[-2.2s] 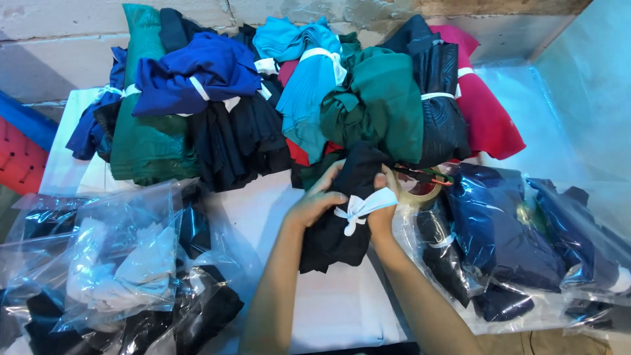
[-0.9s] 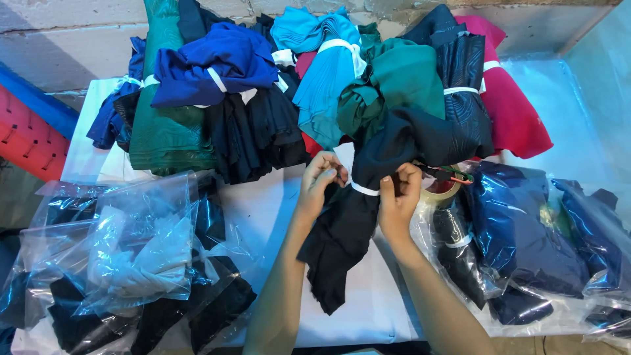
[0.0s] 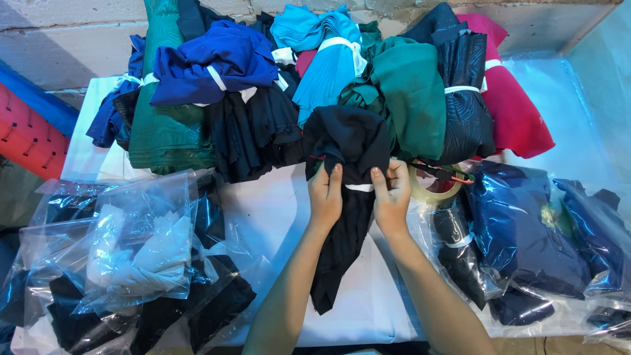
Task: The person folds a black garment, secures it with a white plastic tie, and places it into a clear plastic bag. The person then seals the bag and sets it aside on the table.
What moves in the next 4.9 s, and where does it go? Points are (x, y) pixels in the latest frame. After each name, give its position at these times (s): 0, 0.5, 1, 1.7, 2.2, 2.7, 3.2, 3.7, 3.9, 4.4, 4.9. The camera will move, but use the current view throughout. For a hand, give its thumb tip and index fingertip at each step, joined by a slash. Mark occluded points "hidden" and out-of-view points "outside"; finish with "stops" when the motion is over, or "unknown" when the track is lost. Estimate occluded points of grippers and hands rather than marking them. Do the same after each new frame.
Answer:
black garment bundle with white tie: (348, 195) (350, 196) (369, 199) (369, 197) (348, 181) (351, 180) (354, 184) (360, 187) (362, 187) (354, 199) (350, 203)
left hand: (334, 167)/(340, 156) (337, 163)/(334, 142) (320, 158)/(342, 155) (359, 212)/(356, 167) (324, 161)/(325, 142) (323, 164)/(331, 158) (317, 163)/(325, 161) (346, 166)/(342, 162) (372, 187)/(347, 148) (320, 164)/(334, 173) (333, 175)/(328, 157)
right hand: (379, 169)/(382, 167) (380, 161)/(380, 153) (397, 168)/(404, 153) (400, 162)/(405, 144) (367, 178)/(358, 167) (357, 179)/(369, 162) (375, 172)/(371, 165) (365, 157)/(374, 144) (372, 165)/(393, 133) (348, 209)/(352, 159) (340, 201)/(359, 156)

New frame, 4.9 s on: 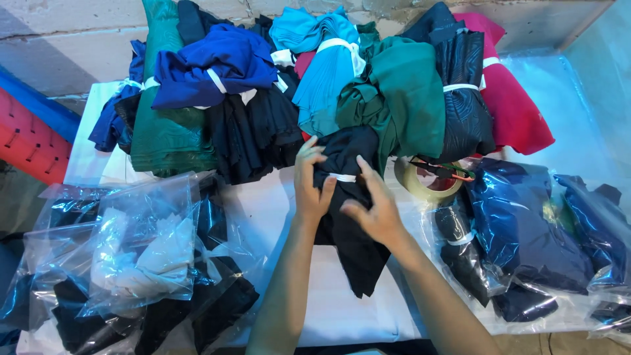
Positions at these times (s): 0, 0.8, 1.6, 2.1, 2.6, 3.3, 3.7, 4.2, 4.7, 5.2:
black garment bundle with white tie: (350, 202) (360, 212) (371, 209) (401, 177) (394, 180) (399, 183) (341, 203) (350, 204) stops
left hand: (333, 175)/(328, 157) (334, 164)/(342, 172) (330, 232)/(347, 186) (347, 168)/(353, 173) (370, 182)/(370, 165) (372, 197)/(368, 164) (334, 160)/(321, 151) (319, 161)/(326, 129) (328, 157)/(326, 138) (332, 154)/(340, 156)
right hand: (340, 201)/(358, 156) (350, 200)/(365, 160) (393, 165)/(354, 173) (435, 160)/(458, 140) (420, 165)/(432, 149) (435, 165)/(455, 148) (369, 178)/(377, 147) (385, 173)/(384, 159) (380, 164)/(382, 141) (377, 179)/(374, 147)

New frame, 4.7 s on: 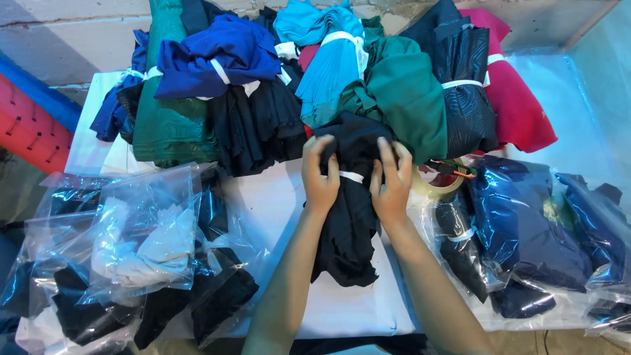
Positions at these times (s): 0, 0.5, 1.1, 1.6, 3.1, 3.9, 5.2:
black garment bundle with white tie: (348, 197) (352, 198) (367, 202) (367, 199) (344, 214) stops
clear plastic bag: hidden hidden hidden hidden (395, 106) (388, 117) (359, 105)
left hand: (329, 151)/(328, 131) (334, 147)/(341, 150) (373, 159)/(375, 166) (361, 155)/(365, 158) (313, 155)/(314, 145) (265, 150)/(309, 132) (330, 155)/(327, 150)
right hand: (381, 158)/(383, 135) (377, 173)/(376, 141) (566, 115)/(565, 116) (533, 146)/(537, 142) (418, 161)/(421, 146) (414, 157)/(452, 125) (417, 155)/(423, 138)

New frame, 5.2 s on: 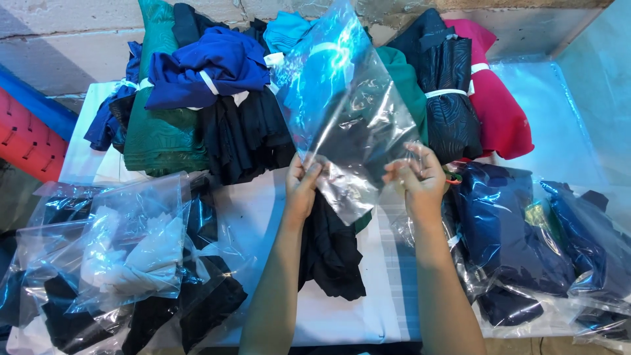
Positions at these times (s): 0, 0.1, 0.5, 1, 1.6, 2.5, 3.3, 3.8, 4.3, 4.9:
clear plastic bag: (345, 113) (354, 118) (357, 133) (343, 147) (348, 152) (325, 141) (311, 158) (316, 155) (317, 146) (387, 165)
left hand: (318, 162)/(316, 157) (295, 162)/(310, 149) (285, 154)/(291, 143) (269, 159)/(260, 147) (254, 166)/(257, 155) (390, 206)/(374, 196) (376, 184)/(369, 179) (377, 173)/(365, 174) (401, 194)/(393, 194) (353, 159)/(326, 123)
right hand: (401, 162)/(408, 146) (414, 164)/(416, 151) (412, 168)/(400, 153) (421, 165)/(426, 137) (429, 166)/(426, 158) (410, 157)/(408, 171) (378, 176)/(385, 174) (380, 171)/(384, 181) (376, 202)/(350, 140) (425, 134)/(345, 112)

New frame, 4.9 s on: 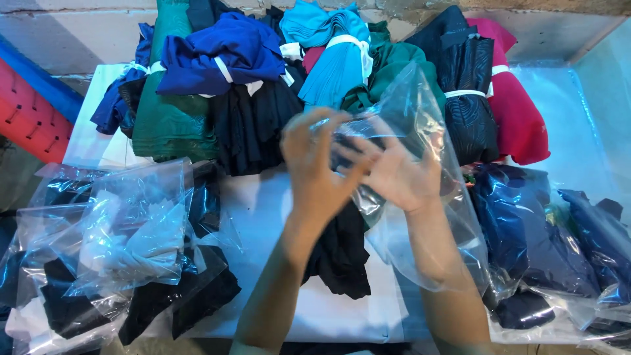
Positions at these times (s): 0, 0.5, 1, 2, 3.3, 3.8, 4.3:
clear plastic bag: (409, 168) (394, 177) (390, 160) (352, 136) (359, 153) (400, 183) (431, 189)
left hand: (374, 159)/(350, 119) (302, 126)/(304, 121) (275, 128)/(287, 134) (249, 118)/(240, 128) (389, 212)/(393, 153) (450, 274)/(461, 246) (342, 132)/(307, 114)
right hand: (452, 137)/(366, 109) (416, 136)/(359, 129) (437, 146)/(391, 132) (447, 135)/(442, 150) (385, 184)/(364, 162) (404, 159)/(376, 121) (463, 153)/(388, 112)

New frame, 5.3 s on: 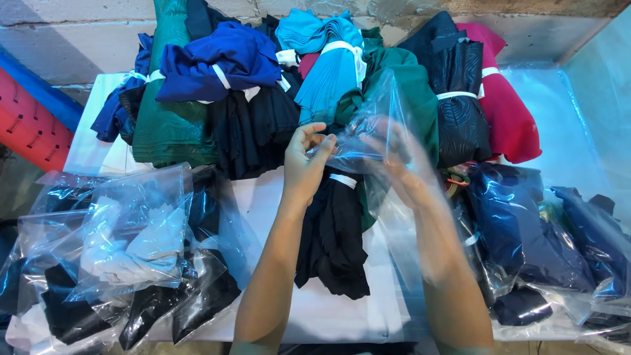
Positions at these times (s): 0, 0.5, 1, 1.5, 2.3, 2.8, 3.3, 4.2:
clear plastic bag: (399, 173) (406, 173) (411, 168) (399, 170) (348, 129) (350, 130) (324, 145) (299, 188)
left hand: (331, 136)/(324, 126) (320, 134)/(314, 126) (294, 129)/(292, 118) (297, 139)/(304, 148) (236, 126)/(243, 129) (331, 137)/(323, 128) (361, 152)/(354, 133) (394, 200)/(363, 175)
right hand: (385, 161)/(386, 118) (386, 163)/(370, 129) (471, 170)/(398, 111) (474, 196)/(394, 126) (456, 129)/(446, 124) (441, 131)/(429, 128) (436, 137)/(424, 127) (353, 189)/(366, 196)

